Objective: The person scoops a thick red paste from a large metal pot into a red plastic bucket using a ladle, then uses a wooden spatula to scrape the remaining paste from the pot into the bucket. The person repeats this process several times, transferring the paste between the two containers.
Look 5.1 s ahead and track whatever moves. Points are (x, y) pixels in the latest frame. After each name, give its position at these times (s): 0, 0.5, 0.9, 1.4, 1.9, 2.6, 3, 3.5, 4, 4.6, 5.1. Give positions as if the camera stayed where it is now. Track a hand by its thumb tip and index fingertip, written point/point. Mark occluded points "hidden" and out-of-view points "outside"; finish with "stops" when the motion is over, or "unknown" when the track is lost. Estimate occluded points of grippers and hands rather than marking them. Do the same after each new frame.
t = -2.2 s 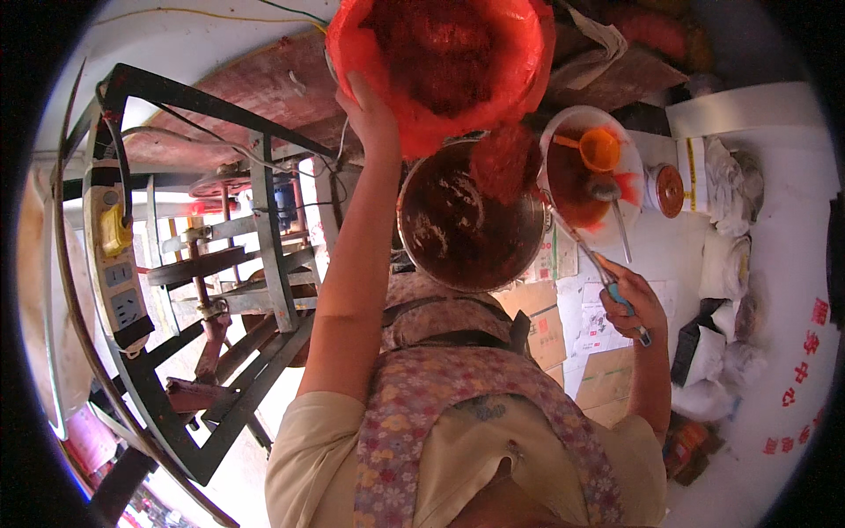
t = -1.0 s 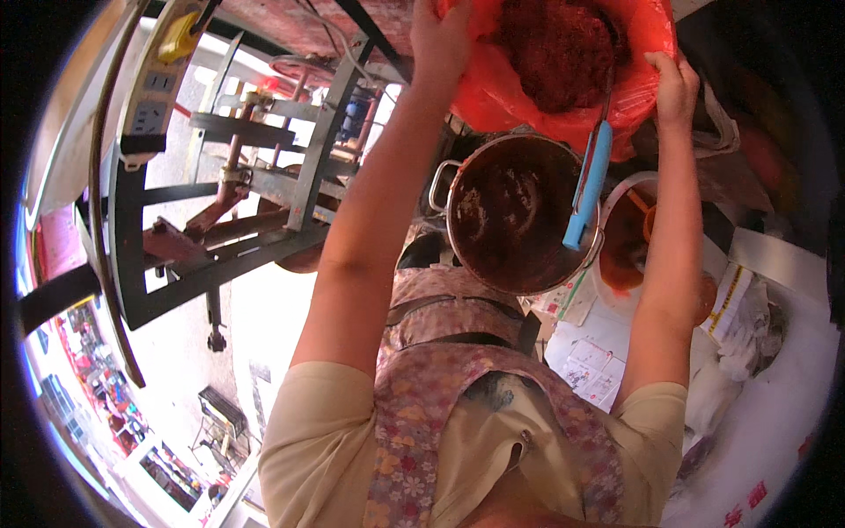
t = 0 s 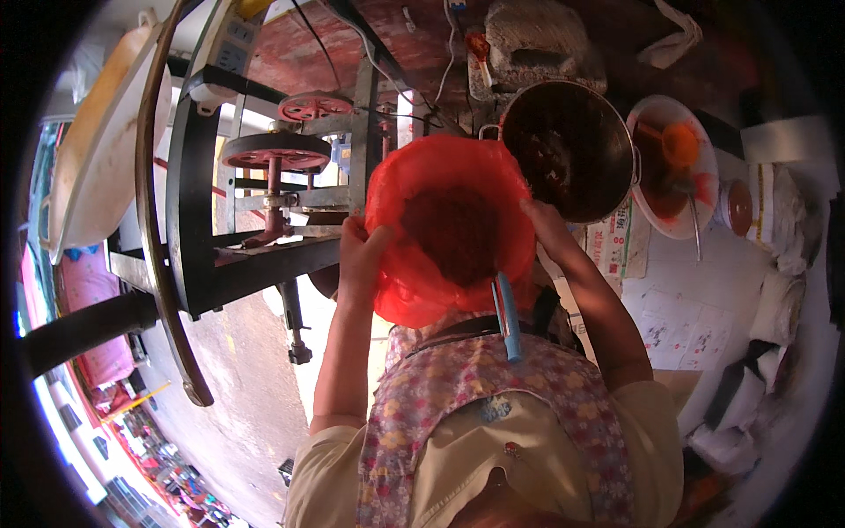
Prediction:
red plastic-lined bucket: (452, 230) (450, 224) (461, 218) (466, 231) (466, 232) (462, 228) (458, 225) (458, 221) (470, 254) (494, 281) (487, 260)
metal ladle with blue handle: (498, 280) (498, 280) (498, 280) (521, 256) (531, 232) (541, 254) (536, 247) (575, 203) (607, 197) (607, 195) (606, 190)
left hand: (388, 227)/(376, 220) (404, 239)/(390, 229) (409, 241)/(398, 231) (427, 265)/(412, 252) (430, 270)/(415, 255) (421, 262)/(408, 246) (416, 261)/(403, 243) (415, 260)/(403, 244) (444, 309)/(429, 303) (486, 305)/(475, 309) (477, 289)/(471, 286)
right hand: (520, 202)/(509, 199) (520, 225)/(504, 219) (539, 222)/(525, 209) (542, 260)/(553, 239) (558, 255)/(550, 221) (578, 284)/(572, 260) (582, 291)/(578, 265) (614, 267)/(608, 241) (633, 240)/(625, 218) (647, 236)/(642, 211) (697, 230)/(700, 209)

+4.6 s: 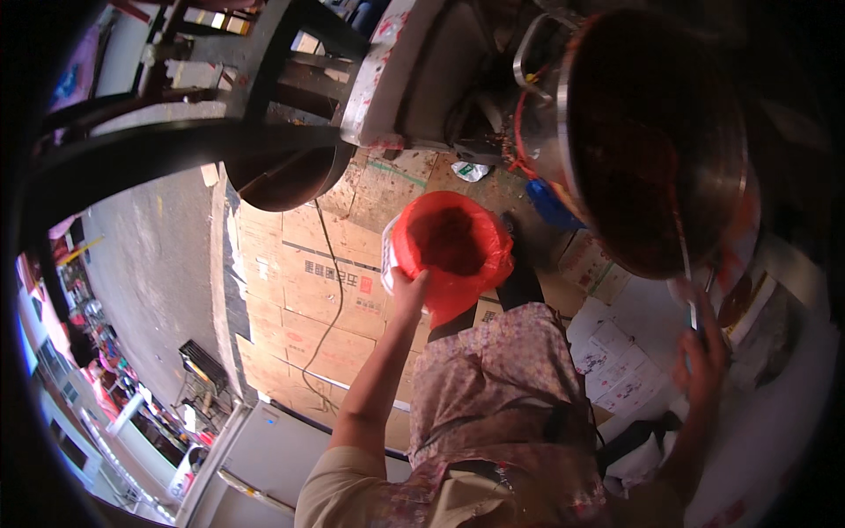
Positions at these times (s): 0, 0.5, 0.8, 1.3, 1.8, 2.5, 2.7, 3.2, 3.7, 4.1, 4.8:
red plastic-lined bucket: (448, 247) (451, 207) (442, 218) stops
metal ladle with blue handle: (683, 244) (687, 235) (690, 230) (695, 221) (645, 149) (652, 202) (653, 216) (682, 270) (695, 321) (485, 250) (485, 256)
left hand: (425, 272)/(409, 270) (426, 235)/(419, 229) (423, 251)/(417, 242) (465, 294)/(466, 282) (513, 294)/(513, 272) (544, 305)/(542, 289) (564, 306)/(558, 286) (729, 311)/(712, 306) (608, 393)/(610, 378) (455, 335)/(464, 335) (397, 408)/(362, 380)
right hand: (694, 334)/(703, 290) (736, 352)/(748, 326) (729, 339)/(748, 311) (692, 302)/(704, 260) (678, 198)/(662, 154) (654, 229)/(634, 206) (677, 237)/(666, 231) (723, 327)/(702, 302) (707, 421)/(706, 364) (515, 296)/(513, 268) (500, 286)/(497, 257)

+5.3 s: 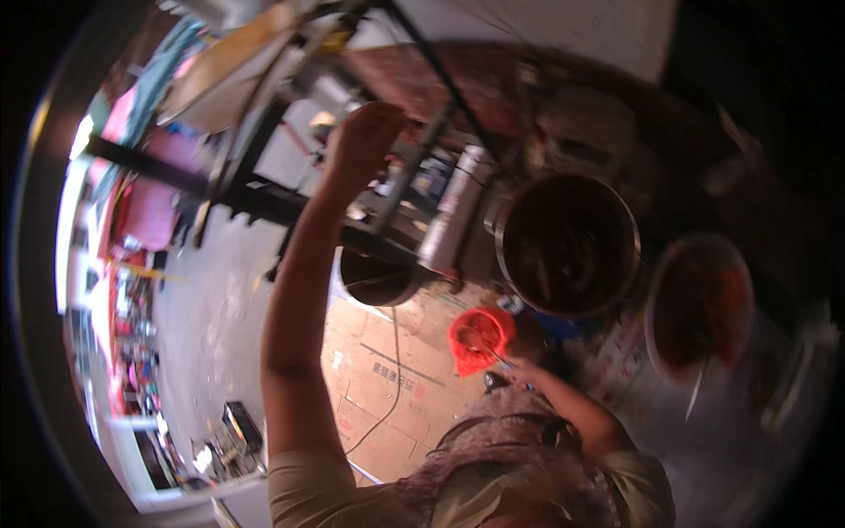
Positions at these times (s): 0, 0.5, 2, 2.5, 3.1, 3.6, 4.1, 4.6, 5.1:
metal ladle with blue handle: (496, 355) (500, 361) (586, 335) (590, 270) (584, 245) (563, 263) (562, 271) (562, 280) (568, 275)
wooden spatula: hidden hidden (400, 225) (489, 300) (544, 287) (525, 296) (486, 295) (477, 284) (490, 281)
left hand: (399, 121)/(402, 116) (505, 172)/(504, 169) (382, 243)/(397, 256) (462, 315)/(472, 336) (520, 300)/(524, 323) (502, 311)/(506, 333) (463, 310)/(473, 330) (454, 302)/(467, 323) (466, 301)/(480, 322)
right hand: (504, 376)/(496, 366) (504, 380)/(504, 366) (632, 379)/(615, 361) (593, 260)/(592, 268) (583, 232)/(586, 237) (562, 259)/(561, 263) (570, 301)/(568, 275) (563, 290)/(563, 273) (588, 269)/(571, 252)

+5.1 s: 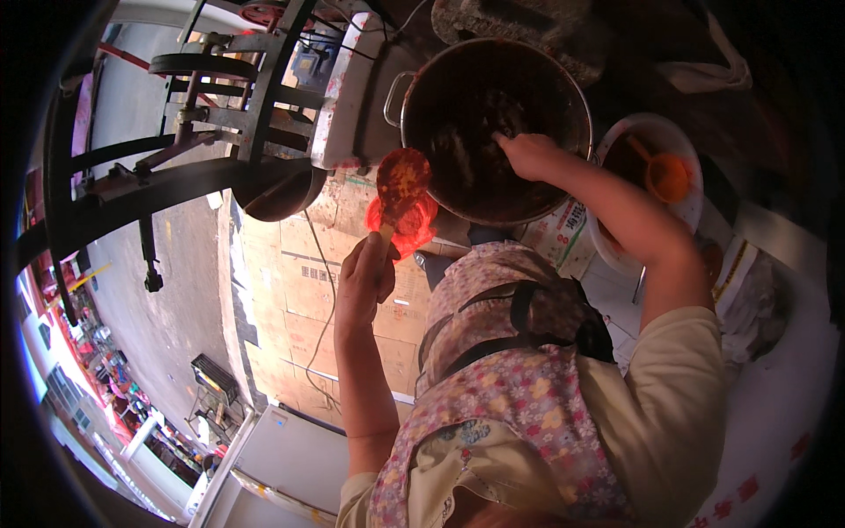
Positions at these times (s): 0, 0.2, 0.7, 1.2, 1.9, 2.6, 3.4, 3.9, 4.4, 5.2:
metal ladle with blue handle: (495, 160) (498, 156) (513, 201) (508, 182) (523, 207) (412, 253) (419, 234) (418, 232) (429, 231) (420, 242)
wooden spatula: (396, 198) (393, 203) (396, 206) (393, 199) (371, 221) (385, 249) (407, 229) (409, 225) (396, 238) (385, 234)
left hand: (370, 233)/(393, 253) (368, 236)/(392, 258) (373, 234)/(393, 255) (370, 228)/(387, 250) (348, 248)/(371, 267) (388, 271)/(384, 274) (407, 247)/(404, 247) (412, 241)/(412, 246) (398, 247)/(401, 253) (389, 244)/(396, 251)
right hand: (520, 153)/(497, 131) (514, 177)/(498, 160) (541, 227)/(529, 203) (485, 164)/(484, 154) (582, 252)/(561, 226) (431, 268)/(429, 256) (435, 241)/(433, 236) (428, 244)/(429, 234) (450, 253)/(441, 238) (436, 269)/(434, 250)

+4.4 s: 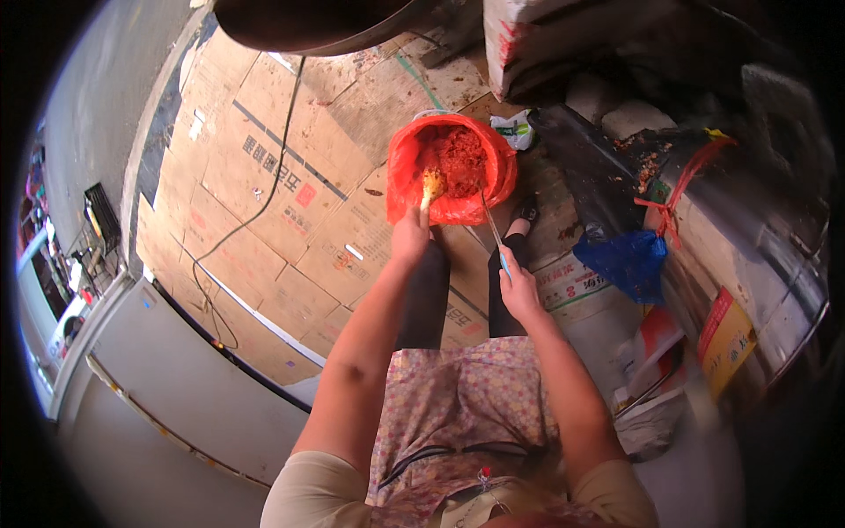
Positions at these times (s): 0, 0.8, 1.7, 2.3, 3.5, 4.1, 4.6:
metal ladle with blue handle: (491, 222) (485, 241) (445, 241) (465, 237) (429, 211) (416, 214) (410, 275)
wooden spatula: (429, 191) (425, 182) (448, 214) hidden (463, 84) (465, 77) (463, 209)
left hand: (426, 208)/(421, 216) (422, 201)/(428, 220) (446, 255)/(471, 262) (460, 278)/(474, 265) (448, 261)/(450, 263) (422, 266)/(435, 264) (425, 328)/(417, 325)
right hand: (503, 273)/(505, 246) (484, 296)/(500, 269) (447, 268)/(454, 257) (462, 283)/(449, 271) (482, 109)/(481, 107) (468, 96)/(479, 96) (490, 248)/(483, 262)

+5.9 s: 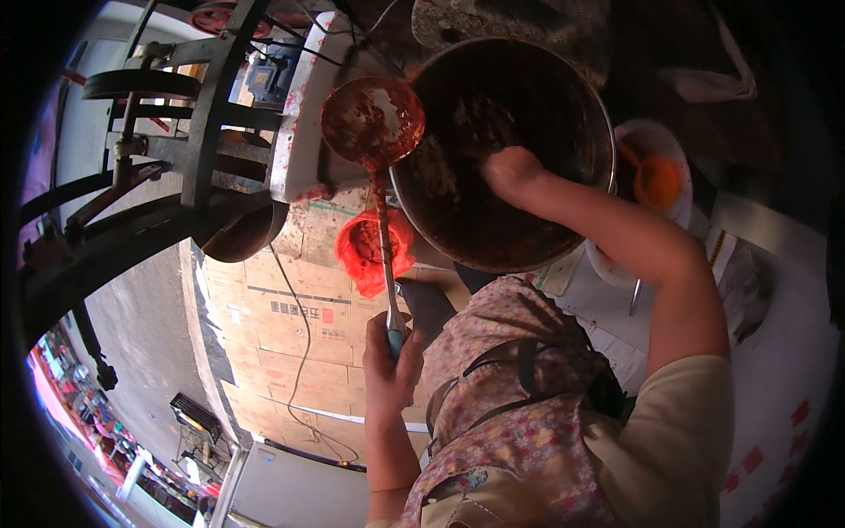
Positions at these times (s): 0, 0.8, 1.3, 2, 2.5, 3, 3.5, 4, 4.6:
metal ladle with blue handle: (384, 238) (395, 236) (389, 239) (388, 241) (416, 253) (434, 241) (389, 271) (382, 277) (377, 273)
wooden spatula: hidden hidden hidden hidden (546, 129) (492, 133) (500, 106) hidden hidden
left hand: (418, 332)/(403, 316) (427, 329)/(411, 315) (427, 329)/(411, 315) (426, 333)/(411, 320) (436, 348)/(420, 334) (443, 334)/(431, 323) (402, 365)/(393, 357) (398, 375)/(390, 362) (398, 368)/(392, 354)
right hand: (493, 155)/(493, 158) (462, 129)/(464, 125) (444, 141)/(447, 136) (481, 188)/(485, 185) (601, 162)/(585, 157) (560, 158)/(550, 137) (521, 121)/(519, 123) (490, 115)/(491, 110) (452, 120)/(453, 118)

